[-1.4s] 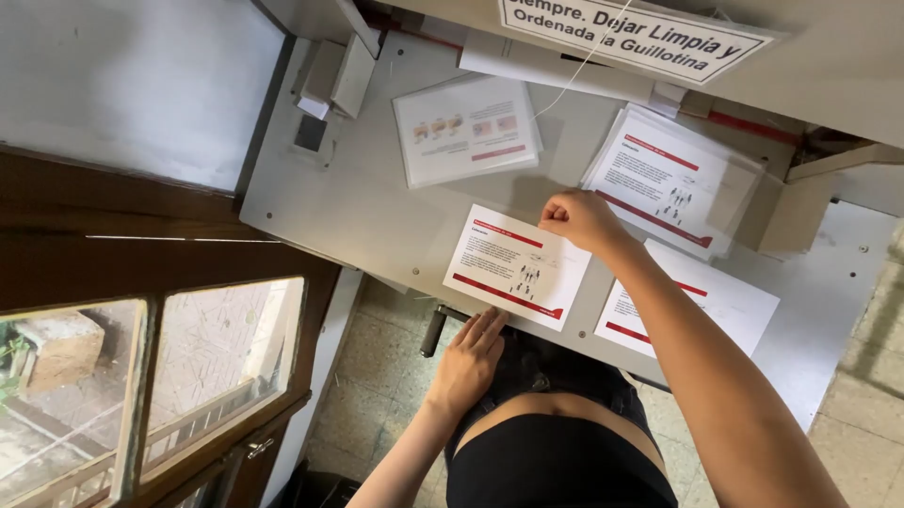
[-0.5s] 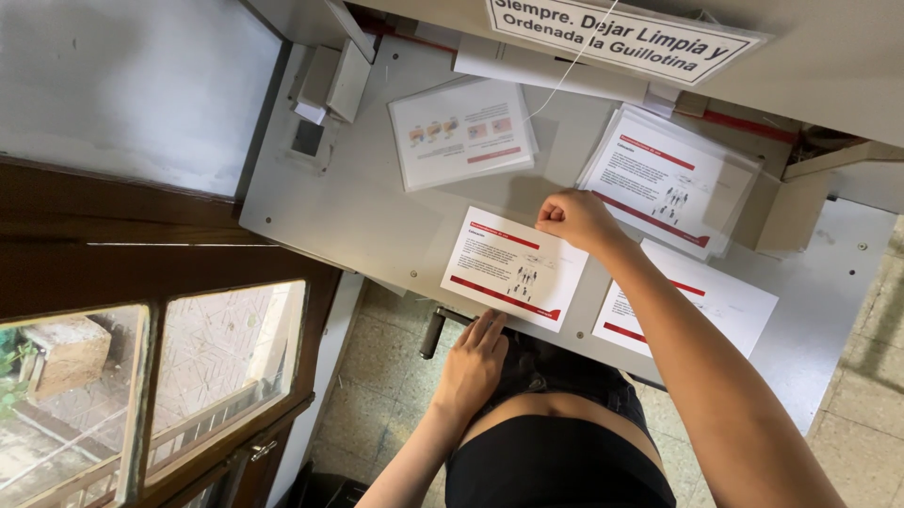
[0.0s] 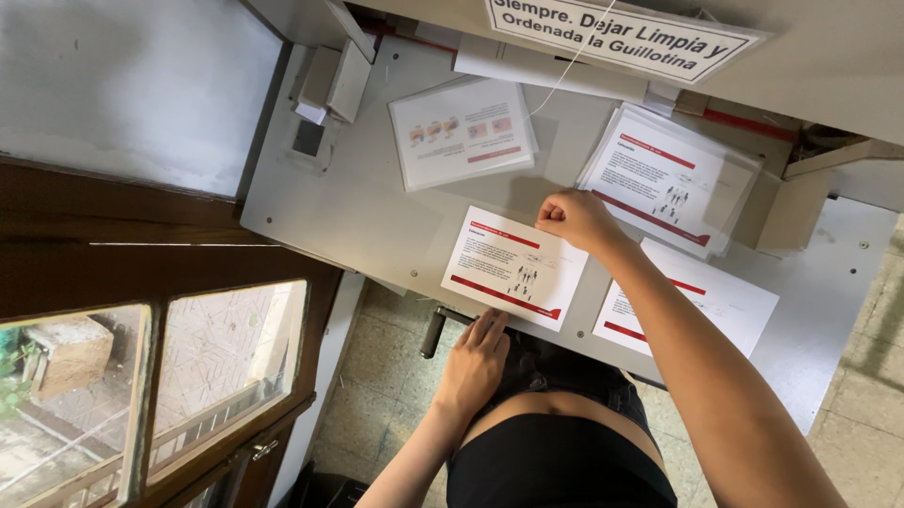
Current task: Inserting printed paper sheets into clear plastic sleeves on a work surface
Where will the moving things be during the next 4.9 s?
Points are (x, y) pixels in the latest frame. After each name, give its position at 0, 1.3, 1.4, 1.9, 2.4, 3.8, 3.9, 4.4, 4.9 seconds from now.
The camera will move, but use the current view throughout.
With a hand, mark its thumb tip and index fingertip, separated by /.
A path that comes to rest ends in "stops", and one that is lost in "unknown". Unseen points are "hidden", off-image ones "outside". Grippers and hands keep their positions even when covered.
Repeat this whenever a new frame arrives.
clear plastic sleeve sheet: hidden (373, 239) (373, 239) (373, 239) (373, 239) (415, 250) (454, 268) (514, 291) (512, 279)
left hand: (502, 341)/(504, 337) (435, 277)/(446, 260) (435, 276)/(446, 260) (434, 279)/(452, 263) (432, 290)/(447, 271) (347, 282)/(355, 263) (384, 293)/(391, 270) (463, 297)/(457, 287) (462, 297)/(457, 289)
right hand: (538, 228)/(543, 223) (592, 317)/(597, 296) (592, 314)/(595, 295) (587, 313)/(590, 295) (590, 305)/(592, 287) (574, 329)/(569, 305) (555, 342)/(543, 305) (566, 313)/(572, 300) (571, 289)/(592, 276)

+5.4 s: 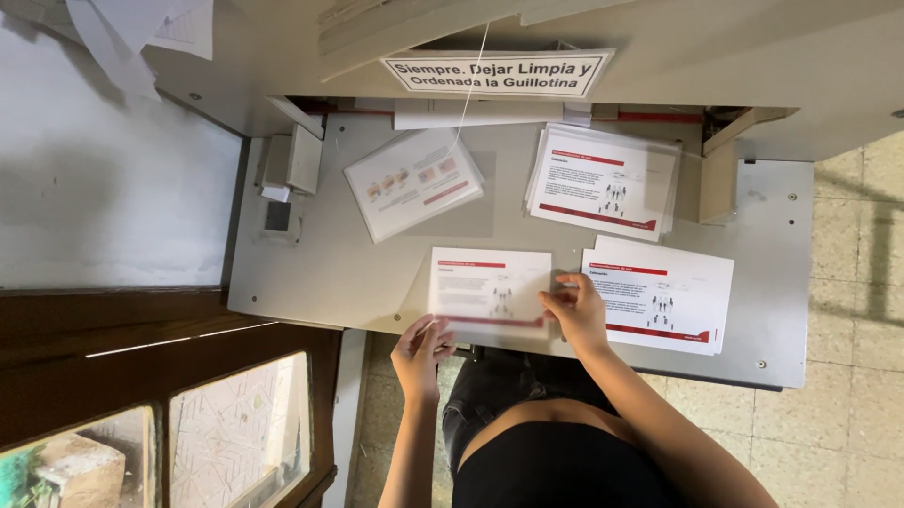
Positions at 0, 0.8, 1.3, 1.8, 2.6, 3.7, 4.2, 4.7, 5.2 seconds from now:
printed paper sheet with red stripes: (490, 292) (490, 292) (490, 292) (490, 292) (490, 292) (489, 291) (485, 301) (471, 305) (489, 278)
clear plastic sleeve sheet: (483, 299) (484, 295) (485, 294) (485, 293) (487, 294) (489, 292) (485, 301) (471, 305) (489, 279)
left hand: (436, 323)/(432, 318) (436, 322)/(433, 315) (435, 318)/(431, 314) (435, 318)/(430, 315) (435, 321)/(428, 315) (445, 308)/(429, 294) (470, 358)/(473, 355) (453, 348)/(462, 357) (459, 287)/(457, 278)
right hand: (539, 296)/(557, 283) (539, 293)/(558, 282) (538, 295)/(556, 282) (538, 294)/(557, 282) (538, 293)/(557, 282) (558, 300)/(558, 282) (496, 263)/(482, 255) (479, 284)/(475, 268) (507, 283)/(509, 276)

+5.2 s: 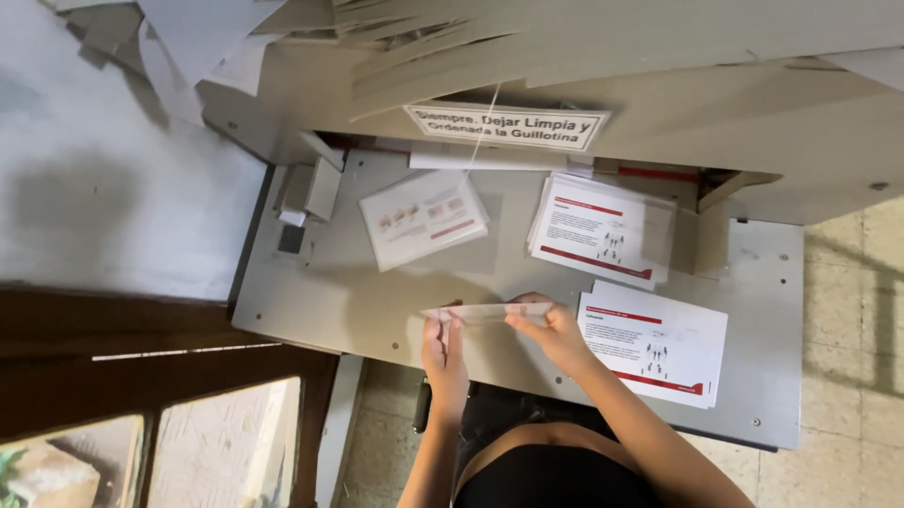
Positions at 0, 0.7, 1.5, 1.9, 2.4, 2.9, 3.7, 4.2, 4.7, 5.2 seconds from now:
printed paper sheet with red stripes: (487, 313) (488, 329) (481, 341) (480, 352) (480, 360) (485, 353) (529, 284) (593, 242) (599, 233) (598, 236)
clear plastic sleeve sheet: (487, 313) (491, 328) (486, 342) (485, 353) (484, 361) (488, 354) (529, 285) (593, 243) (598, 234) (598, 236)
left hand: (458, 319)/(456, 310) (434, 311)/(431, 290) (436, 295)/(434, 295) (432, 308)/(401, 296) (421, 310)/(433, 311) (418, 316)/(412, 301) (465, 279)/(472, 276) (549, 227)/(540, 228) (549, 217)/(545, 211) (485, 222)/(476, 212)
right hand: (504, 319)/(506, 312) (507, 309)/(501, 295) (502, 303)/(485, 311) (494, 320)/(481, 308) (495, 332)/(483, 328) (502, 325)/(491, 321) (592, 297)/(611, 254) (652, 259)/(668, 248) (658, 252)/(673, 240) (673, 282)/(672, 280)

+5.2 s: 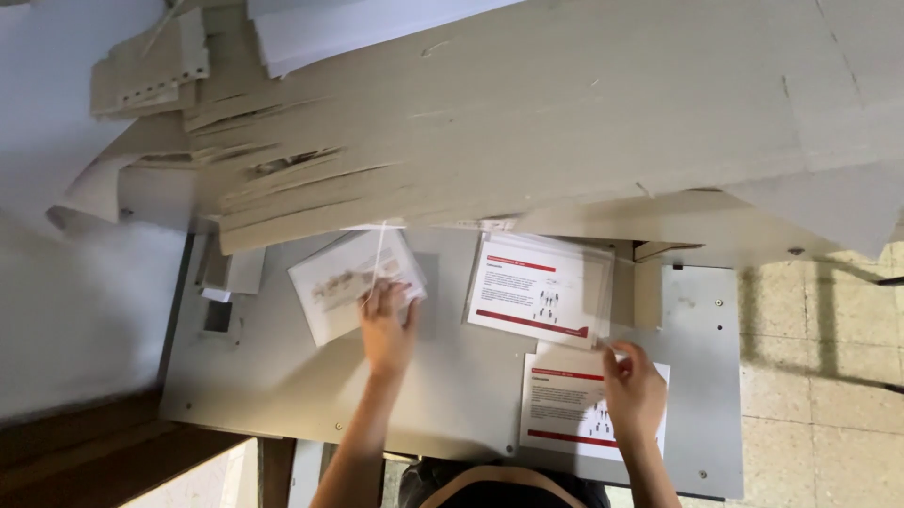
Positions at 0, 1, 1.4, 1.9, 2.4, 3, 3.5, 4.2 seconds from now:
clear plastic sleeve sheet: (356, 284) (352, 291) (350, 293) (346, 297) (345, 295) (345, 294) (352, 289) (334, 341)
left hand: (415, 297)/(405, 287) (373, 329)/(361, 287) (349, 336)/(360, 298) (343, 327)/(367, 301) (339, 330)/(397, 309) (368, 321)/(369, 284) (367, 315)/(367, 287) (319, 361)/(333, 343)
right hand: (608, 353)/(608, 347) (607, 464)/(674, 453) (627, 471)/(657, 460) (638, 477)/(641, 477) (627, 473)/(631, 478) (624, 474)/(628, 475) (625, 472)/(626, 478) (645, 472)/(650, 478)

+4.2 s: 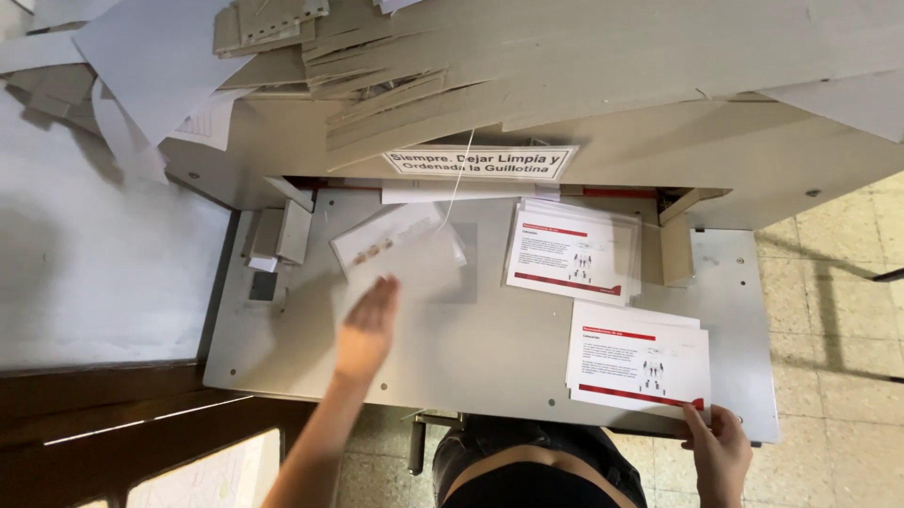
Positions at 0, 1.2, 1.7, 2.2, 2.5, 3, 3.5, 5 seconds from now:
printed paper sheet with red stripes: (640, 365) (644, 359) (644, 359) (550, 368) (523, 370) (506, 364) (489, 372) (479, 366)
clear plastic sleeve sheet: (397, 279) (483, 363) (483, 366) (429, 353) (477, 376) (429, 349) (309, 362) (326, 368)
left hand: (379, 304)/(394, 284) (490, 418)/(485, 397) (501, 398)/(490, 373) (428, 395)/(432, 377) (473, 405)/(492, 382) (421, 360)/(454, 347) (301, 385)/(274, 393) (420, 394)/(425, 402)
right hand: (688, 404)/(692, 412) (700, 404)/(700, 402) (697, 406)/(692, 399) (600, 409)/(599, 402) (569, 406)/(572, 405) (550, 402)/(552, 401) (534, 407)/(534, 409) (533, 397)/(542, 389)

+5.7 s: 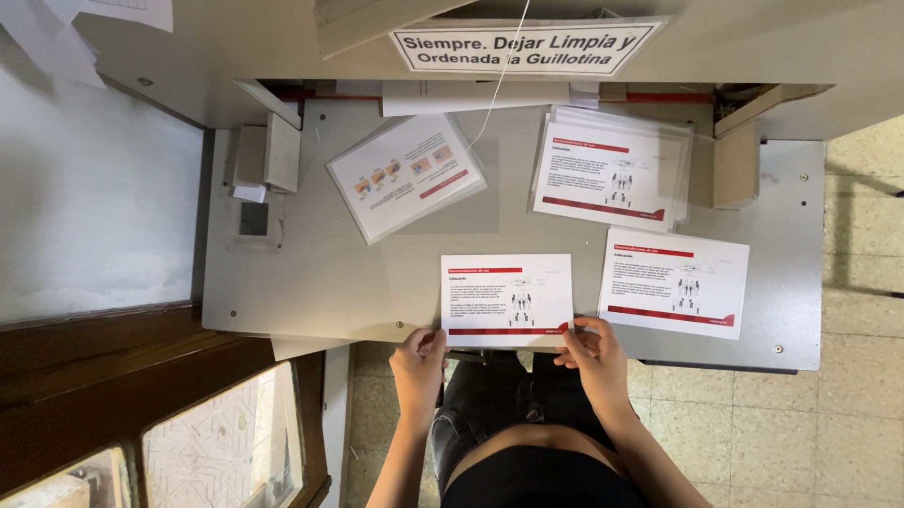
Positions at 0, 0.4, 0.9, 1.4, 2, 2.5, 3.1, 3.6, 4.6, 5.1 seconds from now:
left hand: (442, 333)/(446, 336) (442, 334)/(447, 339) (441, 333)/(446, 339) (442, 332)/(447, 339) (439, 330)/(438, 339) (414, 330)/(415, 326) (436, 366)/(438, 360) (436, 349)/(438, 354) (448, 342)/(448, 353) (449, 343)/(449, 355)
right hand: (566, 332)/(573, 324) (565, 332)/(572, 324) (564, 332)/(572, 324) (564, 334)/(573, 324) (565, 333)/(573, 324) (566, 333)/(573, 326) (562, 334)/(571, 325) (564, 336)/(572, 326) (563, 338)/(576, 329) (590, 332)/(608, 336)

